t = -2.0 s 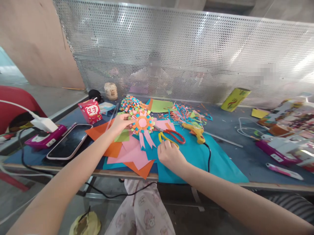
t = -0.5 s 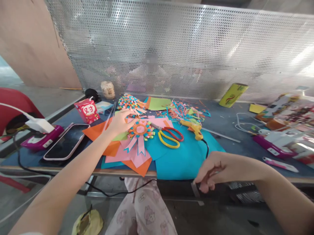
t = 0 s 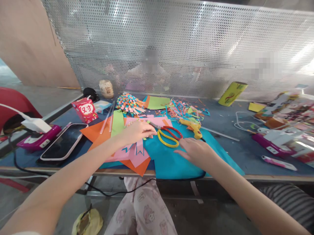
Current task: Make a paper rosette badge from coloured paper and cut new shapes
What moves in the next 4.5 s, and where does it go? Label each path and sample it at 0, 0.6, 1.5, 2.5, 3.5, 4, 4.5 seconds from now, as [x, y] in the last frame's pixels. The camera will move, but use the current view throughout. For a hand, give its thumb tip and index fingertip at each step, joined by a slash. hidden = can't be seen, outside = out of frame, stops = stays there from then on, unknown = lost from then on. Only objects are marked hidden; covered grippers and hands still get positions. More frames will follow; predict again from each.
smartphone in pale pink case: [64, 142] [64, 142] [71, 132] [90, 136] [102, 140] stops
left hand: [154, 132]/[156, 136] [138, 121]/[135, 118] [84, 132]/[66, 124] [101, 132]/[80, 116] [101, 130]/[82, 122] unknown
right hand: [176, 150]/[180, 146] [164, 145]/[162, 149] [156, 132]/[159, 133] [156, 132]/[156, 133] [157, 132]/[158, 132] [157, 132]/[158, 135] [157, 131]/[159, 136]

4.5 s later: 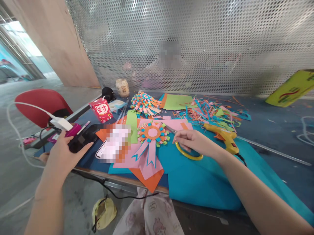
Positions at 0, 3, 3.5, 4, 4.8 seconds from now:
right hand: [173, 140]/[175, 144] [173, 139]/[173, 140] [173, 140]/[174, 141] [176, 136]/[174, 133] [166, 137]/[163, 130]

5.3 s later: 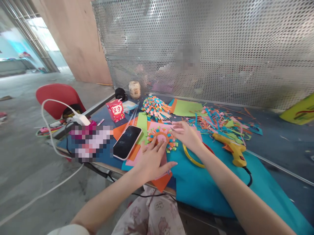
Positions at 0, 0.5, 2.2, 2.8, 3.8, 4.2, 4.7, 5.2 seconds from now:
multicoloured paper rosette badge: [161, 139] [164, 143] [170, 148] [169, 149] [167, 148] [170, 144] stops
left hand: [177, 164]/[168, 140] [176, 180]/[170, 151] [165, 146]/[157, 134] [163, 144]/[155, 135] [161, 143]/[154, 134] [157, 137]/[150, 130] [165, 145]/[158, 133] [165, 146]/[158, 137]
right hand: [170, 131]/[173, 126] [168, 137]/[164, 132] [175, 142]/[170, 134] [172, 147]/[171, 142] [170, 151]/[171, 147] [173, 148]/[176, 144] [175, 138]/[177, 140] [180, 135]/[179, 138]

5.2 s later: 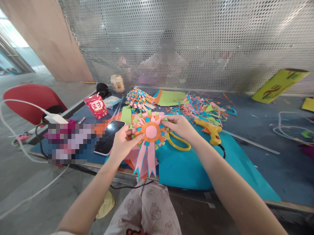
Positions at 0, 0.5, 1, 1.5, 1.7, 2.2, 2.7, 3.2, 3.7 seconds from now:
multicoloured paper rosette badge: [151, 133] [150, 132] [151, 135] [149, 133] [148, 133] [149, 131] [141, 125] [142, 130] [146, 134]
left hand: [145, 135]/[140, 128] [144, 134]/[138, 127] [145, 137]/[140, 128] [144, 136]/[138, 129] [142, 134]/[138, 129] [142, 134]/[137, 126] [134, 129]/[130, 122] [137, 133]/[131, 126] [140, 138]/[135, 132]
right hand: [160, 123]/[160, 126] [160, 121]/[160, 119] [159, 121]/[161, 124] [172, 108]/[171, 109] [166, 113]/[167, 117] [156, 132]/[158, 131] [162, 137]/[161, 135] [170, 133]/[167, 133] [174, 147]/[170, 143]

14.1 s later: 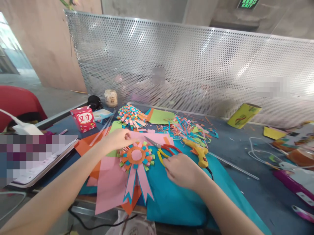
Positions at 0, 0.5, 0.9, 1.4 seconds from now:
multicoloured paper rosette badge: [136, 155] [137, 156] [137, 160] [138, 162]
left hand: [137, 141]/[130, 140] [134, 152]/[129, 145] [135, 150]/[132, 142] [134, 145]/[132, 145]

